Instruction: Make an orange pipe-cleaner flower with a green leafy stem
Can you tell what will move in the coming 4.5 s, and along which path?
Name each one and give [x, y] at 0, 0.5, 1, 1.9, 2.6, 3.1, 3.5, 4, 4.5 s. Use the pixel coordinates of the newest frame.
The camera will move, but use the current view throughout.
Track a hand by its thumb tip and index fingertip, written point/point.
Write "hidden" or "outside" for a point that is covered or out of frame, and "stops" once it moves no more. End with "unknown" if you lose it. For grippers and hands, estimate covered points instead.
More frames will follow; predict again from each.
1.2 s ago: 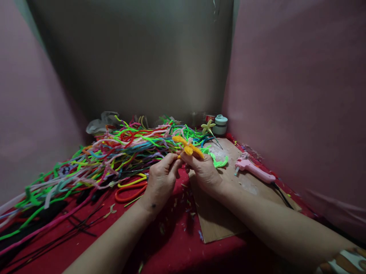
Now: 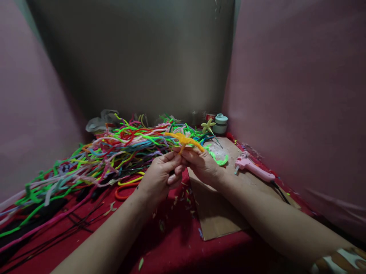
orange pipe-cleaner flower: [184, 142] [185, 143] [185, 146] [184, 142] [185, 143] [192, 139] [192, 138] [196, 135] [196, 136]
left hand: [184, 155]/[184, 159] [183, 156]/[184, 166] [181, 163]/[180, 170] [184, 156]/[184, 163] [182, 158]/[183, 165] [183, 157]/[185, 162] [180, 155]/[181, 160] stops
right hand: [183, 152]/[175, 151] [182, 152]/[181, 160] [182, 155]/[179, 158] [182, 153]/[174, 153] [183, 155]/[176, 154] [190, 147]/[184, 146] [190, 147]/[184, 146] [197, 143]/[188, 144] [196, 144]/[187, 143]

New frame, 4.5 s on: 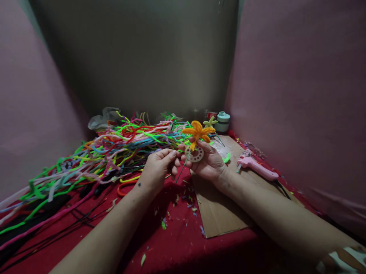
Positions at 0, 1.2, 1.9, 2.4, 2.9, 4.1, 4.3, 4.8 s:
orange pipe-cleaner flower: [198, 134] [186, 142] [186, 141] [188, 143] [187, 140] [186, 143] [186, 143] [180, 157]
left hand: [181, 152]/[181, 157] [188, 154]/[184, 167] [187, 155]/[186, 169] [183, 158]/[182, 168] [188, 153]/[186, 160] [191, 159]/[186, 170] [191, 160]/[187, 171] [157, 133]/[159, 152]
right hand: [198, 141]/[189, 141] [182, 152]/[176, 154] [184, 150]/[177, 154] [183, 152]/[177, 153] [184, 150]/[175, 152] [184, 152]/[178, 155] [182, 152]/[178, 155] [179, 163]/[176, 159]

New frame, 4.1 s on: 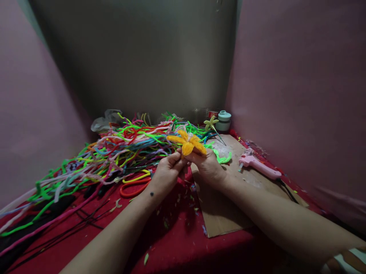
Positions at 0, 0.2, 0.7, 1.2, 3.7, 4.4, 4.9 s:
orange pipe-cleaner flower: [187, 143] [187, 143] [180, 157] [177, 165] [173, 168] [193, 140] [192, 144]
left hand: [192, 159]/[187, 170] [192, 160]/[188, 171] [157, 134]/[159, 152] [170, 150]/[162, 160] [192, 139]/[189, 139] [191, 159]/[188, 156] [182, 160]/[185, 165]
right hand: [184, 152]/[179, 155] [183, 152]/[179, 155] [180, 163]/[177, 159] [177, 172]/[174, 175] [178, 173]/[179, 177] [188, 147]/[186, 145] [187, 150]/[185, 149]

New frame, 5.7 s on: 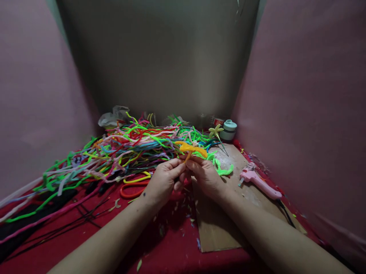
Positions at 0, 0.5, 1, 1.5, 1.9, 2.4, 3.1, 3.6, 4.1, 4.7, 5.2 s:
left hand: [188, 163]/[185, 173] [189, 166]/[193, 166] [183, 169]/[189, 169] [184, 168]/[183, 178] [186, 172]/[185, 177] [181, 170]/[185, 175] [185, 167]/[188, 173] [182, 172]/[184, 165] [182, 172]/[186, 167] [187, 169]/[190, 168] [189, 169]/[193, 169]
right hand: [187, 163]/[180, 159] [188, 164]/[184, 163] [184, 168]/[181, 164] [186, 168]/[181, 162] [187, 167]/[183, 163] [182, 171]/[179, 163] [186, 166]/[184, 172] [188, 166]/[182, 164] [188, 166]/[184, 162] [185, 167]/[182, 165] [187, 165]/[183, 167]

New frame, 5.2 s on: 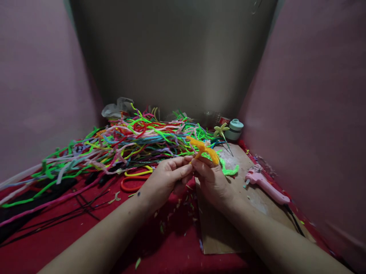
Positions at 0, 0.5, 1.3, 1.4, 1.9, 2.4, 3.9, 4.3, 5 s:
left hand: [196, 166]/[200, 166] [184, 169]/[192, 165] [190, 167]/[190, 172] [190, 166]/[193, 171] [185, 168]/[184, 168] [184, 165]/[183, 174] [188, 167]/[191, 169] [190, 164]/[192, 170] [192, 166]/[189, 176]
right hand: [193, 161]/[189, 163] [189, 165]/[186, 158] [191, 167]/[188, 163] [191, 167]/[189, 162] [191, 165]/[188, 158] [189, 165]/[182, 158] [190, 164]/[186, 158] stops

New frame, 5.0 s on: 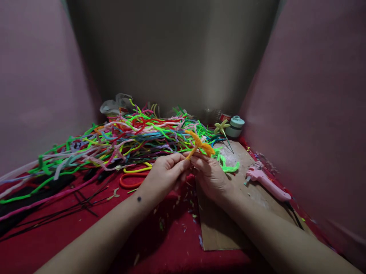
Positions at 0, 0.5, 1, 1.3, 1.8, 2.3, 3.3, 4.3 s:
left hand: [191, 162]/[189, 172] [184, 165]/[188, 168] [191, 161]/[189, 171] [193, 164]/[192, 173] [191, 164]/[191, 170] [193, 161]/[192, 172] [190, 162]/[189, 171] [189, 161]/[188, 170]
right hand: [191, 159]/[186, 156] [189, 159]/[184, 154] [192, 159]/[184, 156] [191, 159]/[186, 165] [193, 158]/[190, 161] [193, 157]/[185, 157] [192, 163]/[184, 157] [191, 160]/[184, 154]

